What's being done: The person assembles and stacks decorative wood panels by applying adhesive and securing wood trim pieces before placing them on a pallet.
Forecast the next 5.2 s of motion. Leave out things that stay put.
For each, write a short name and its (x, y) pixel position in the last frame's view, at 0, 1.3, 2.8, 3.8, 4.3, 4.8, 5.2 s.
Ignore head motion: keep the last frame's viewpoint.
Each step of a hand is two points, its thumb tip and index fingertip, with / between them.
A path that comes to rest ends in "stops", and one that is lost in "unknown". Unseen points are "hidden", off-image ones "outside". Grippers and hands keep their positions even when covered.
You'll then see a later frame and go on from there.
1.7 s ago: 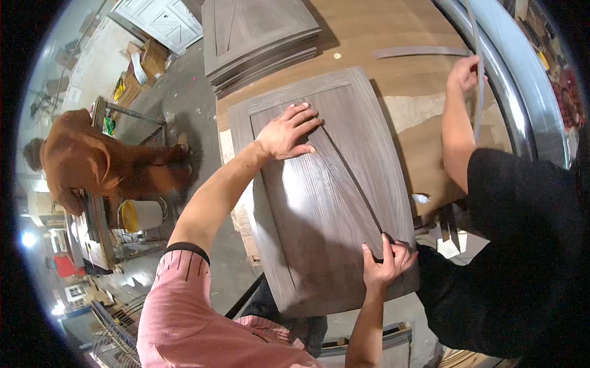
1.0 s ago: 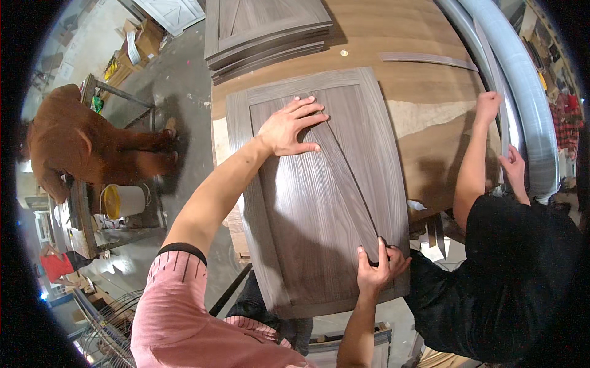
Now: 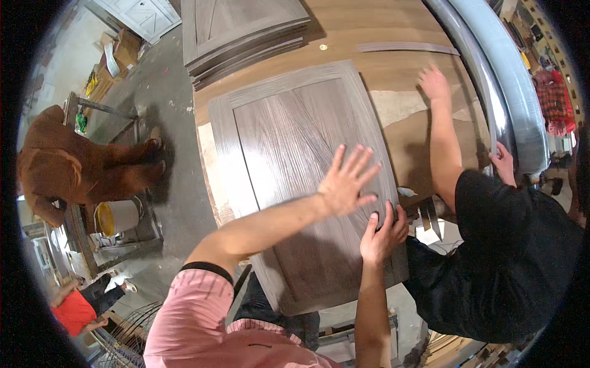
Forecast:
grey wood trim strip: (324, 156) (328, 184) stops
left hand: (371, 187)/(372, 152) (376, 220)/(385, 189) (380, 249)/(382, 212) (333, 115)/(317, 85) (375, 244)/(380, 199) (374, 256)/(380, 212) (309, 155)/(299, 126)
right hand: (374, 215)/(389, 203) (404, 262)/(412, 255) (381, 260)/(399, 254) (383, 265)/(401, 260) (379, 264)/(396, 255) (396, 261)/(397, 255) (390, 244)/(402, 238)

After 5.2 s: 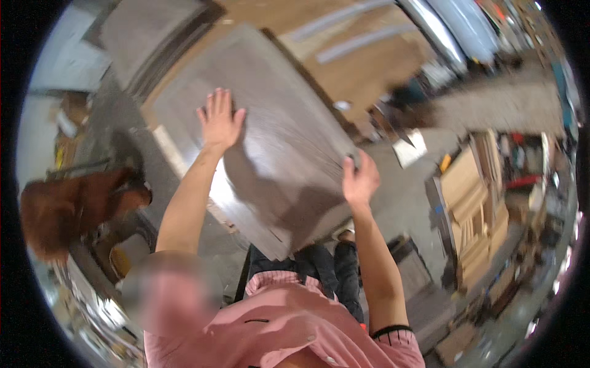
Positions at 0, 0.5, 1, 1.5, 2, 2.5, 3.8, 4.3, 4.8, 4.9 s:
left hand: (243, 110)/(226, 91) (223, 86)/(207, 73) (214, 76)/(199, 67) (215, 72)/(200, 64) (312, 161)/(287, 125) (313, 160)/(283, 121) (322, 200)/(317, 175) (301, 105)/(282, 79) (231, 51)/(215, 41) (231, 52)/(218, 48)
right hand: (349, 160)/(360, 152) (354, 159)/(369, 156) (355, 160)/(371, 159) (359, 161)/(374, 159) (350, 188)/(372, 163) (348, 186)/(366, 168) (353, 175)/(369, 162) (343, 150)/(357, 141) (338, 147)/(359, 137) (287, 119)/(306, 97)

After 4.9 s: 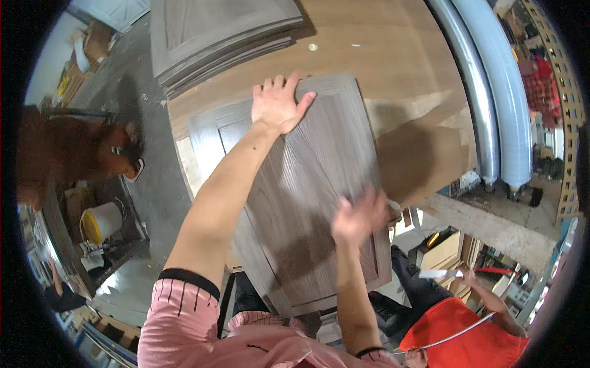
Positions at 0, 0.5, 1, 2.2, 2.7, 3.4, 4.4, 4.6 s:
grey wood-grain door panel: (295, 189) (295, 189) (295, 189) (293, 181) (301, 173) (311, 197) stops
left hand: (313, 95)/(295, 76) (305, 87)/(290, 67) (291, 133)/(281, 105) (256, 261)/(275, 256) (267, 253)/(277, 249) (274, 259)/(271, 249) (401, 346)/(410, 331) outside/(415, 364)
right hand: (343, 200)/(371, 186) (381, 245)/(399, 239) (379, 257)/(385, 252) (386, 259)/(367, 244) (395, 240)/(381, 235) (386, 248)/(378, 239) (360, 277)/(357, 272) (352, 280)/(349, 277)

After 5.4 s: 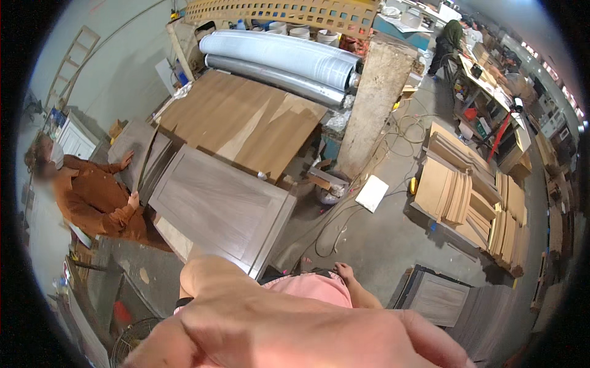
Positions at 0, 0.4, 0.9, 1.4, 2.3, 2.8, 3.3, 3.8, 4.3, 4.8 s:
left hand: outside (129, 344)/outside (122, 342)/outside (109, 311)/(178, 363) (104, 274)/(150, 314) (144, 205)/(188, 186) (205, 249)/(205, 251) (222, 262)/(209, 253) (224, 240)/(215, 231) (237, 204)/(228, 195)
right hand: (334, 262)/(334, 263) (331, 260)/(332, 261) (333, 263)/(334, 264) (333, 263)/(335, 263) (329, 262)/(330, 264) (330, 261)/(331, 262) (322, 262)/(324, 264) (321, 270)/(323, 271) (320, 246)/(320, 244) (294, 190)/(292, 190)

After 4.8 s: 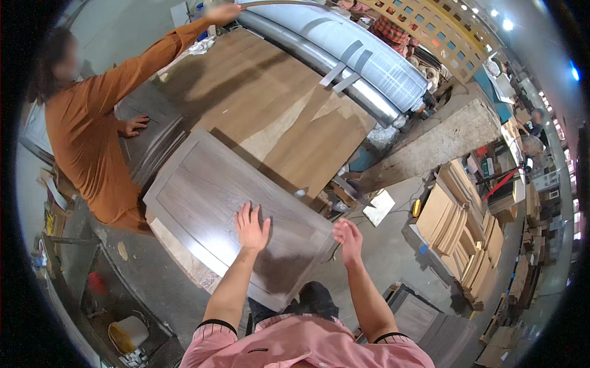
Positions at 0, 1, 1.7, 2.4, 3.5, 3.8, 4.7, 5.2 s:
grey wood trim strip: (347, 83) (322, 104) (303, 126) (215, 220) (385, 199) (351, 175) (239, 197) (242, 204)
small white glue bottle: (301, 193) (301, 193) (301, 193) (301, 193) (296, 166) (218, 185) (175, 186) (176, 185)
left hand: (268, 221)/(257, 207) (266, 230)/(256, 216) (271, 228)/(260, 214) (210, 235)/(204, 226) (301, 171)/(294, 169) (225, 190)/(220, 189) (178, 187)/(176, 188) (179, 187)/(178, 189)
right hand: (345, 224)/(339, 220) (318, 121)/(302, 117) (320, 178)/(307, 183) (286, 275)/(294, 259) (367, 275)/(370, 267) (350, 269)/(354, 259) (298, 283)/(306, 271) (300, 286)/(309, 275)

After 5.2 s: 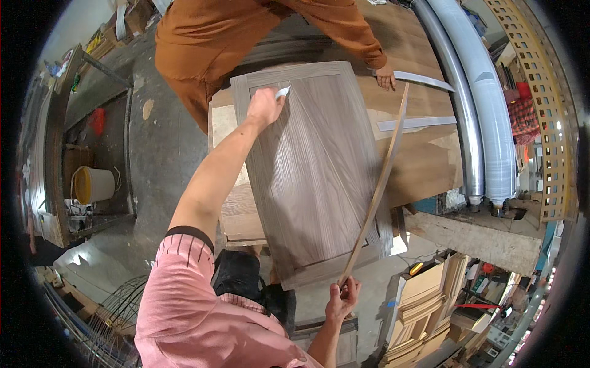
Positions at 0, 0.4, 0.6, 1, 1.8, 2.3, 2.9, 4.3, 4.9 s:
grey wood trim strip: (382, 184) (381, 185) (392, 196) (389, 214) (382, 221) (376, 207) (316, 196) (296, 175) (297, 170)
small white glue bottle: (281, 93) (281, 101) (274, 130) (280, 258) (285, 267) (252, 233) (229, 184) (237, 189) (237, 189)
left hand: (282, 98)/(277, 98) (282, 104)/(275, 104) (276, 134)/(273, 132) (270, 257)/(276, 249) (268, 260)/(278, 255) (252, 235)/(253, 230) (232, 189)/(227, 183) (295, 118)/(294, 95) (293, 116)/(293, 92)
right hand: (333, 282)/(344, 276) (330, 289)/(341, 280) (334, 296)/(346, 286) (336, 305)/(350, 297) (330, 310)/(345, 302) (331, 301)/(343, 293) (310, 283)/(325, 276) (292, 235)/(312, 230) (289, 235)/(310, 231)

